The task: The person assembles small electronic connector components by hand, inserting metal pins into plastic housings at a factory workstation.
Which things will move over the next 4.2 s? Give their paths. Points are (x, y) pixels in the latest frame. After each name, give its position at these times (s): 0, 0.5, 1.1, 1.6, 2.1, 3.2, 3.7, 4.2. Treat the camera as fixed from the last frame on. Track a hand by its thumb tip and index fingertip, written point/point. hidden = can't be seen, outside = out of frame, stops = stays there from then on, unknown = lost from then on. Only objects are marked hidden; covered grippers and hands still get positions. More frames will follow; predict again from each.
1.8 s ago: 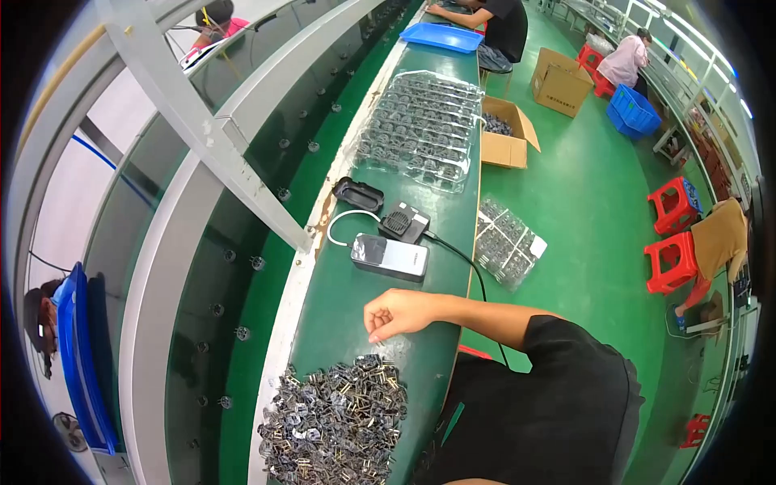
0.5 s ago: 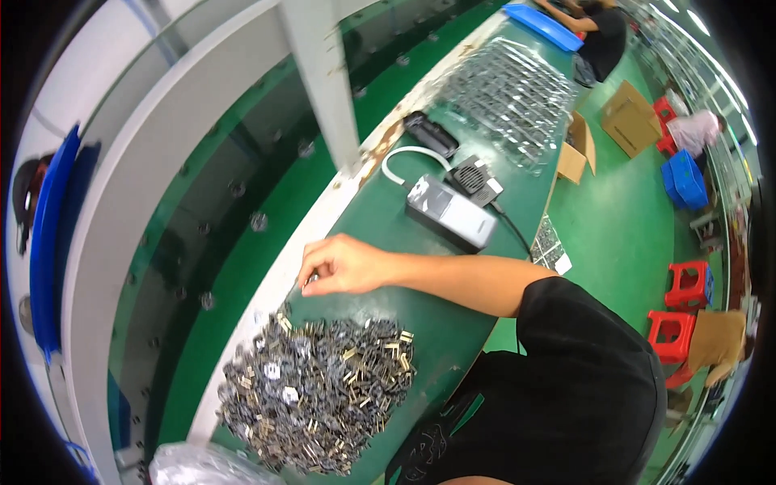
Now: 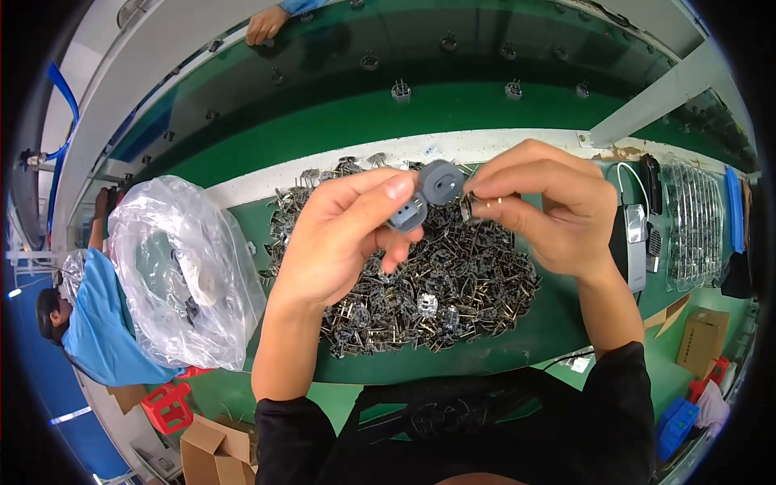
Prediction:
gray plastic housing: (407, 215) (473, 199) (441, 188) (370, 109) (468, 94) stops
gray plastic housing: (440, 182) (429, 201) (392, 187) (336, 149) (283, 115) (355, 170) (380, 203) (434, 199)
metal pin insert: (469, 206) (471, 187) (447, 185) (372, 107) (468, 92) stops
metal pin insert: hidden hidden hidden hidden hidden (434, 164) (389, 203) (447, 191)
left hand: (389, 171)/(423, 184) (458, 217)/(460, 169) (442, 187)/(440, 160) (358, 107)/(354, 108) (300, 106)/(307, 90) (408, 184)/(407, 135) (445, 215)/(451, 153) (471, 209)/(460, 161)
right hand: (482, 211)/(484, 189) (488, 183)/(486, 169) (471, 186)/(466, 172) (578, 343)/(577, 336) (633, 383)/(636, 383) (475, 169)/(466, 154) (474, 195)/(472, 171) (499, 185)/(503, 167)

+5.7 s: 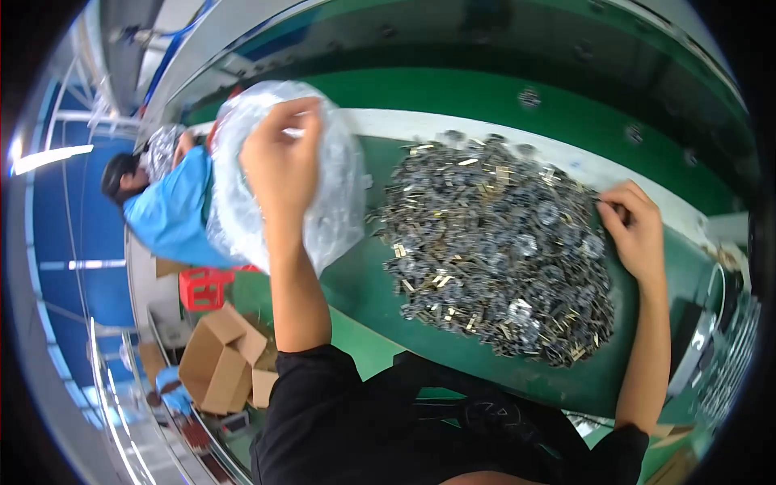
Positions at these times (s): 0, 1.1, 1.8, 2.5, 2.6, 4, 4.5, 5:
gray plastic housing: hidden (585, 158) (632, 206) (608, 224) (606, 229) (557, 110) (610, 134) (610, 134)
gray plastic housing: hidden (426, 144) (548, 195) (545, 240) (545, 243) (536, 246) (547, 252) (567, 219)
metal pin insert: hidden (635, 188) (633, 216) (630, 234) (627, 236) (557, 108) (610, 131) (610, 131)
metal pin insert: hidden hidden hidden hidden hidden (577, 182) (595, 200) (584, 225)
left hand: (313, 112)/(314, 104) (440, 147)/(485, 106) (590, 237)/(605, 205) (585, 242)/(617, 191) (585, 245)/(620, 198) (536, 116)/(535, 100) (534, 261)/(562, 234) (554, 242)/(571, 203)
right hand: (604, 208)/(604, 203) (619, 191)/(626, 178) (621, 228)/(629, 206) (635, 234)/(644, 213) (632, 238)/(639, 220) (593, 202)/(594, 180) (613, 204)/(600, 189) (603, 231)/(598, 218)

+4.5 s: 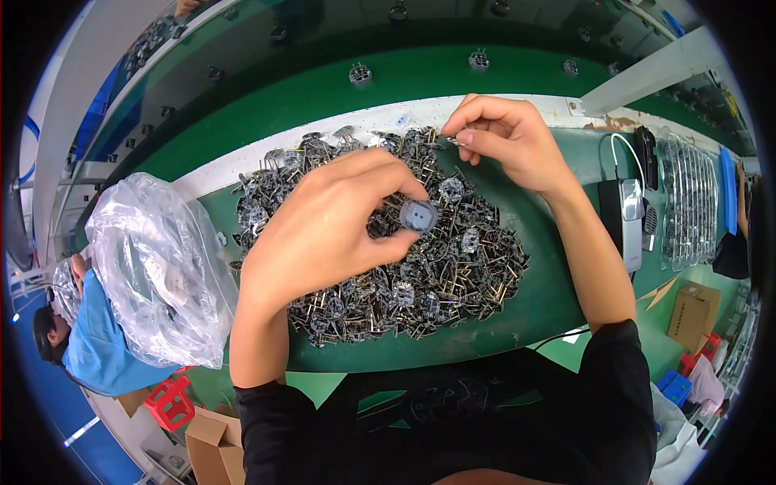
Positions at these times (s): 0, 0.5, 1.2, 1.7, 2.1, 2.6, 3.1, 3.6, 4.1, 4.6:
gray plastic housing: (418, 216) (422, 175) (430, 173) (437, 135) (491, 77) (531, 78) stops
gray plastic housing: hidden hidden hidden hidden hidden hidden hidden (360, 206) (451, 173) (437, 134)
gray plastic housing: hidden hidden hidden hidden hidden hidden hidden (317, 202) (399, 181) hidden
metal pin insert: (453, 142) (442, 172) (430, 169) (437, 132) (490, 75) (530, 76) stops
metal pin insert: hidden hidden hidden hidden hidden (439, 136) (450, 113) (428, 173) (450, 155) (439, 131)
left hand: (398, 233)/(412, 194) (407, 206)/(406, 159) (425, 206)/(421, 157) (410, 190)/(409, 153) (394, 220)/(383, 165) (146, 248)/(148, 242) (142, 262)/(132, 259) (337, 218)/(335, 202) (410, 178)/(441, 141) (410, 178)/(408, 164)
right hand: (462, 137)/(441, 129) (455, 169)/(441, 159) (443, 168)/(443, 155) (454, 125)/(452, 111) (503, 71)/(505, 60) (462, 137)/(452, 121) (465, 111)/(458, 103) (441, 174)/(438, 150) (453, 169)/(447, 144) (455, 128)/(450, 113)

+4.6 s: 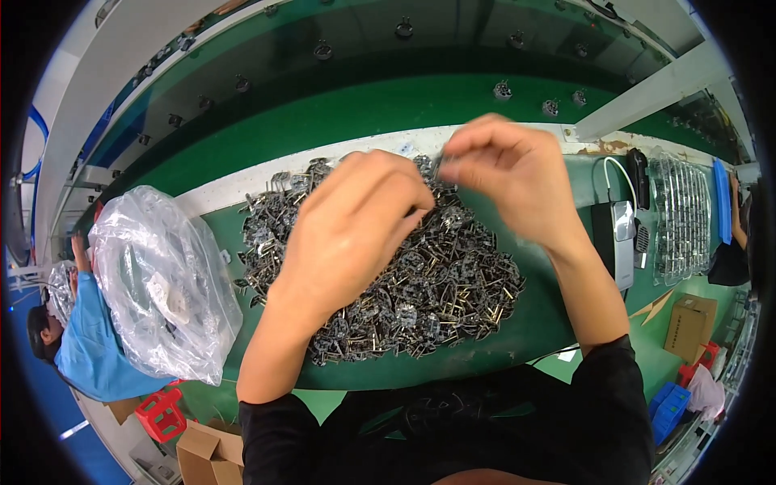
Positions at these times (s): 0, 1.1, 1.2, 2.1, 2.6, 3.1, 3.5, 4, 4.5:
gray plastic housing: (444, 166) (528, 117) stops
gray plastic housing: hidden (393, 152) (398, 153) (399, 148) (356, 84) (395, 77) stops
gray plastic housing: hidden hidden hidden hidden hidden hidden hidden (143, 259) (460, 161)
gray plastic housing: hidden hidden hidden hidden hidden hidden hidden (122, 257) (400, 162)
metal pin insert: (445, 162) (528, 115) stops
metal pin insert: hidden (437, 145) (438, 153) (402, 146) (356, 82) (395, 75) stops
left hand: (416, 206)/(416, 194) (391, 173)/(391, 126) (400, 177)/(397, 127) (396, 147)/(397, 121) (321, 90)/(314, 89) (141, 243)/(137, 241) (160, 233)/(147, 230) (137, 254)/(127, 214) (421, 188)/(381, 128)
right hand: (459, 158)/(454, 144) (448, 153)/(449, 145) (447, 155)/(450, 144) (449, 162)/(437, 140) (447, 161)/(434, 153) (467, 142)/(460, 137) (467, 144)/(464, 141) (469, 129)/(461, 116) (454, 171)/(457, 151)

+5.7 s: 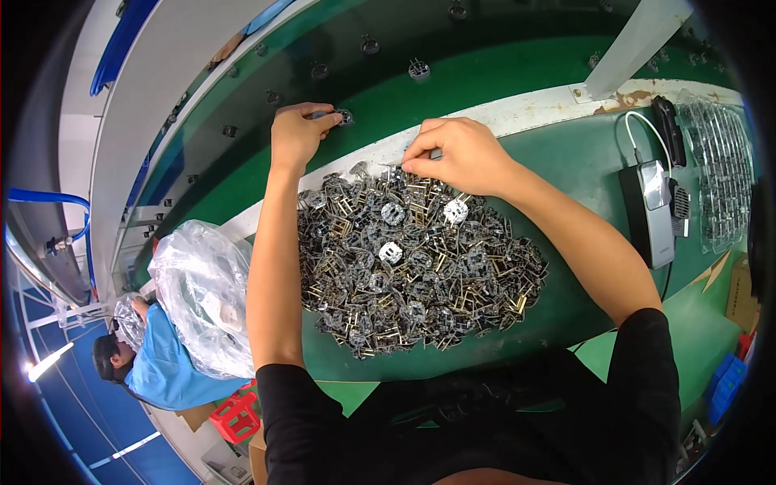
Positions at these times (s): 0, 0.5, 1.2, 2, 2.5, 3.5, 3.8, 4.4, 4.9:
gray plastic housing: (344, 118) (374, 113) stops
gray plastic housing: (318, 115) (332, 156) (398, 168) (347, 134) (383, 108) stops
gray plastic housing: hidden hidden hidden hidden hidden hidden (162, 328) (322, 176) (346, 154)
gray plastic housing: hidden hidden hidden hidden hidden hidden (171, 281) (329, 149) (354, 157)
metal pin insert: (344, 115) (374, 111) stops
metal pin insert: (400, 171) (424, 130) (422, 154) (347, 130) (382, 105) stops
metal pin insert: hidden hidden hidden hidden (461, 138) (458, 128) (453, 128) (415, 148) (344, 150)
left hand: (335, 115)/(331, 110) (344, 172)/(332, 135) (394, 192)/(386, 157) (338, 135)/(339, 125) (258, 181)/(253, 180) (206, 282)/(206, 280) (176, 294)/(177, 278) (355, 157)/(348, 121) (379, 161)/(373, 140)
right hand: (409, 167)/(412, 161) (433, 125)/(422, 120) (416, 164)/(415, 150) (458, 159)/(447, 149) (480, 133)/(475, 128) (477, 126)/(462, 117) (467, 125)/(464, 114) (426, 142)/(427, 133) (383, 146)/(382, 137)

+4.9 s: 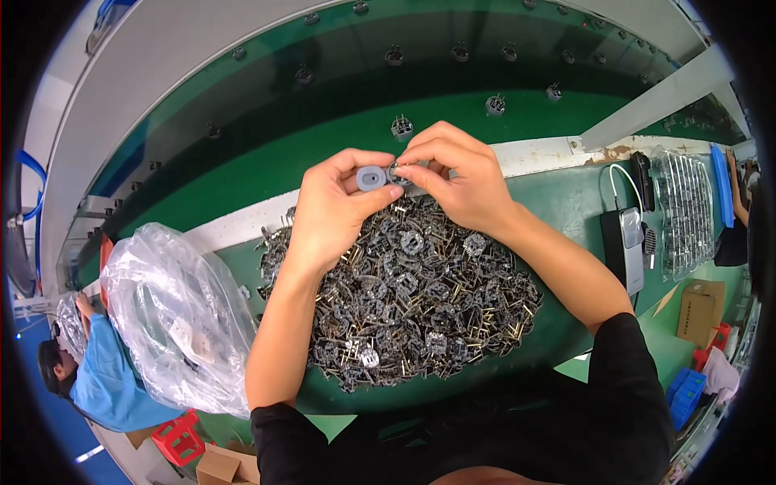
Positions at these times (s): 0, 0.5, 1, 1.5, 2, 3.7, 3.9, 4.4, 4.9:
gray plastic housing: (399, 177) (352, 165) (292, 166) (375, 150) stops
gray plastic housing: (371, 179) (304, 173) (260, 171) (257, 152) (401, 190) (407, 204) (276, 154) (298, 154) (298, 154)
metal pin insert: (398, 172) (353, 163) (293, 163) (375, 147) stops
metal pin insert: hidden hidden hidden (467, 175) (410, 208) (413, 203) (277, 150) (298, 151) (298, 151)
left hand: (399, 187)/(392, 164) (333, 166)/(330, 155) (279, 168)/(277, 160) (268, 160)/(261, 129) (395, 216)/(404, 160) (396, 201)/(392, 184) (272, 155)/(271, 147) (230, 248)/(224, 236) unknown
right hand: (406, 173)/(408, 164) (466, 193)/(458, 184) (470, 219)/(470, 215) (475, 176)/(462, 167) (419, 216)/(418, 198) (442, 209)/(434, 197) (488, 207)/(476, 196) (481, 219)/(472, 211) (469, 216)/(462, 208)

